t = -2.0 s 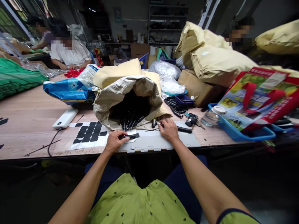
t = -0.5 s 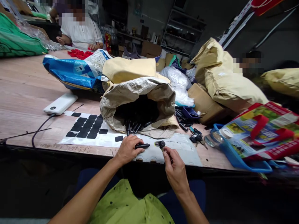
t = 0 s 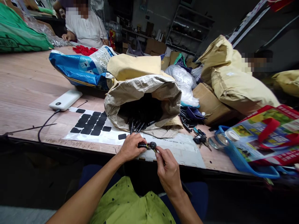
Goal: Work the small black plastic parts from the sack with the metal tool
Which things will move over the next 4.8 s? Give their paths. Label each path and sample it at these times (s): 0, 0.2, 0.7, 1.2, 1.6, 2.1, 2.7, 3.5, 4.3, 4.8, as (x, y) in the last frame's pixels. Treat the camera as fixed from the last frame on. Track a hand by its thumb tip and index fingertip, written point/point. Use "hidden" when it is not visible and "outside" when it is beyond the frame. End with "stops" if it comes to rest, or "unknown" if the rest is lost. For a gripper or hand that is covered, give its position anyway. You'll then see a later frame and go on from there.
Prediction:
small hammer with black handle: (167, 166) (166, 166) (175, 162) (182, 145) (182, 146) (183, 146) (182, 146) (178, 154) (171, 169) (182, 163)
black plastic part: (144, 146) (144, 145) (145, 146) (145, 145) (140, 173) hidden hidden hidden hidden hidden
black plastic part: hidden hidden hidden hidden hidden hidden (136, 132) (148, 147) stops
left hand: (145, 149)/(146, 145) (145, 149)/(147, 145) (145, 149)/(147, 145) (147, 147)/(147, 145) (143, 178)/(144, 175) (142, 138)/(140, 141) (138, 135)/(136, 133) (150, 150)/(152, 146) stops
right hand: (159, 155)/(155, 147) (157, 154)/(152, 145) (167, 149)/(163, 142) (171, 138)/(169, 134) (171, 138)/(169, 134) (171, 138)/(169, 135) (171, 139)/(170, 135) (173, 146)/(170, 141) (161, 155)/(156, 146) (170, 149)/(166, 142)

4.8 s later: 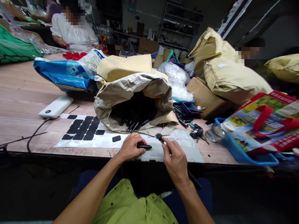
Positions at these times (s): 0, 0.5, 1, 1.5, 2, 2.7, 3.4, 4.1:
small hammer with black handle: (177, 160) (179, 145) (179, 145) (179, 145) (179, 145) (179, 145) (173, 154) (169, 163)
black plastic part: (143, 146) (143, 147) (145, 160) hidden hidden hidden hidden hidden
black plastic part: hidden hidden hidden hidden (134, 127) (143, 147) stops
left hand: (144, 150)/(146, 146) (143, 150)/(146, 146) (151, 161)/(150, 162) (142, 177)/(143, 170) (134, 126)/(134, 125) (142, 148)/(141, 146) (143, 149)/(145, 145) (143, 148)/(146, 146)
right hand: (164, 147)/(160, 140) (168, 136)/(165, 131) (168, 136)/(166, 132) (168, 136)/(166, 131) (168, 136)/(166, 132) (167, 136)/(166, 132) (166, 143)/(162, 136) (159, 154)/(153, 145)

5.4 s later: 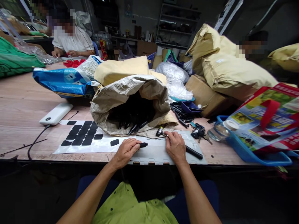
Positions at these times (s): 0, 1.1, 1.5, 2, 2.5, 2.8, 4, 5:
small hammer with black handle: (180, 144) (179, 145) (179, 145) (175, 149) (167, 159) (172, 162) (177, 146) (178, 145)
black plastic part: hidden (131, 130) (139, 147) (141, 147) (141, 148) (141, 148) (152, 189) hidden
left hand: (140, 145)/(143, 146) (133, 130)/(131, 130) (138, 147)/(137, 145) (143, 150)/(141, 147) (142, 151)/(142, 147) (142, 151)/(142, 148) (151, 186)/(151, 184) (129, 133)/(126, 133)
right hand: (168, 137)/(165, 132) (168, 137)/(165, 132) (168, 137)/(165, 132) (167, 139)/(163, 132) (156, 151)/(148, 143) (159, 152)/(152, 144) (166, 139)/(163, 134) (165, 139)/(163, 134)

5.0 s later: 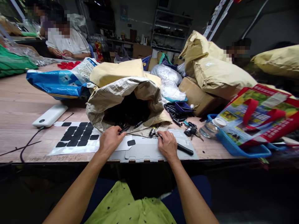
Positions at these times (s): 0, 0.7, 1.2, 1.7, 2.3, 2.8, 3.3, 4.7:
small hammer with black handle: (171, 142) (171, 143) (161, 153) (165, 155) (172, 145) stops
black plastic part: (122, 130) (138, 147) (138, 146) (137, 147) (139, 147) (146, 171) hidden hidden
left hand: (124, 132)/(122, 133) (139, 150)/(137, 147) (139, 150)/(136, 147) (138, 149)/(138, 146) (138, 150)/(138, 145) (143, 173)/(146, 167) unknown
right hand: (160, 137)/(157, 133) (160, 136)/(157, 132) (149, 147)/(142, 141) (153, 146)/(147, 140) (161, 137)/(158, 133) (161, 137)/(158, 133) (161, 138)/(158, 133) (161, 136)/(158, 130)

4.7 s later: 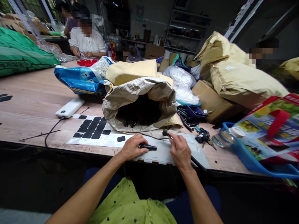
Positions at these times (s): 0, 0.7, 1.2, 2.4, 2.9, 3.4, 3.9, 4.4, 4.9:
small hammer with black handle: (183, 150) (173, 159) (184, 150) (182, 146) (182, 146) (182, 146) (182, 147) (181, 148) (170, 156)
black plastic part: hidden hidden hidden hidden hidden (139, 129) (147, 143) stops
left hand: (147, 149)/(147, 145) (147, 148)/(148, 146) (145, 149)/(147, 145) (142, 181)/(144, 173) (125, 121)/(126, 114) (140, 131)/(141, 128) (147, 144)/(146, 139) (148, 147)/(148, 144) (147, 147)/(147, 146)
right hand: (172, 139)/(168, 133) (160, 150)/(154, 142) (171, 140)/(167, 135) (170, 139)/(168, 135) (170, 139)/(168, 135) (170, 140)/(168, 136) (170, 140)/(168, 135) (169, 139)/(166, 132) (158, 148)/(152, 141)

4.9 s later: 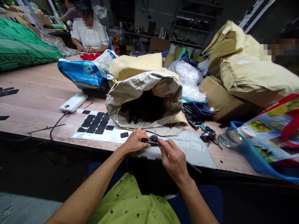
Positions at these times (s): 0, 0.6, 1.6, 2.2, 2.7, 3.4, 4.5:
small hammer with black handle: (175, 154) (187, 154) (187, 145) (187, 145) (187, 145) (187, 146) (178, 161)
black plastic part: (149, 142) (152, 143) (160, 179) hidden hidden hidden hidden
left hand: (151, 145)/(150, 143) (149, 145)/(151, 142) (157, 179)/(157, 176) (154, 181)/(159, 174) (142, 120)/(143, 117) (151, 147)/(150, 142) (151, 146)/(150, 142)
right hand: (162, 146)/(157, 138) (174, 141)/(170, 134) (175, 137)/(172, 132) (175, 137)/(173, 132) (175, 137)/(173, 132) (174, 137)/(172, 132) (166, 149)/(160, 142)

